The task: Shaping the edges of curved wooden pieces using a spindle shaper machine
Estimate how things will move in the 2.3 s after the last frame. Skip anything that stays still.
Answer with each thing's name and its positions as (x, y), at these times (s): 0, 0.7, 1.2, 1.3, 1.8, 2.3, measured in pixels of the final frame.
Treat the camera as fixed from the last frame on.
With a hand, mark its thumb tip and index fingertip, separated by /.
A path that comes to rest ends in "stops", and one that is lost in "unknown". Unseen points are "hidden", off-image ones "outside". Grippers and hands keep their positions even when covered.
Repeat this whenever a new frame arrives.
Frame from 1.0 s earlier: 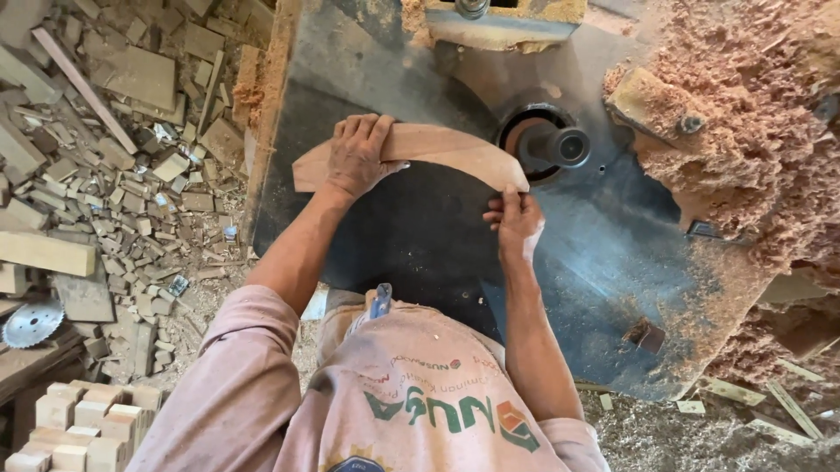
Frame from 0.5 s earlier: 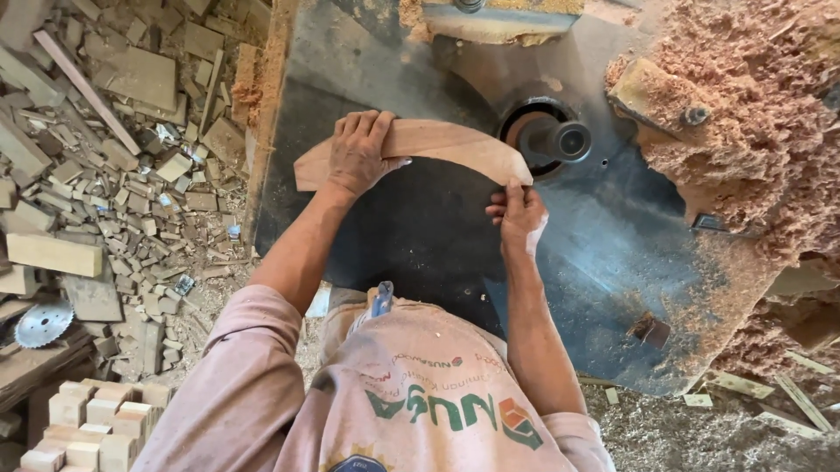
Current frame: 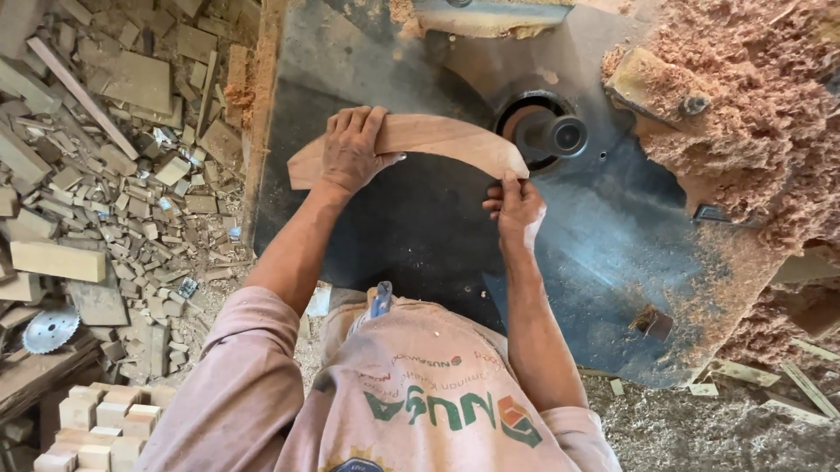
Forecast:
curved wooden piece: (416, 134) (412, 129) (411, 126) (411, 126) (407, 121) (388, 117)
left hand: (401, 155)/(384, 112) (398, 154)/(379, 109) (393, 150)/(377, 106) (393, 150)/(376, 105) (390, 146)/(372, 102) (370, 141)/(345, 109)
right hand: (512, 171)/(502, 186) (506, 165)/(497, 183) (505, 162)/(495, 178) (504, 162)/(494, 177) (501, 156)/(489, 176) (481, 149)/(474, 161)

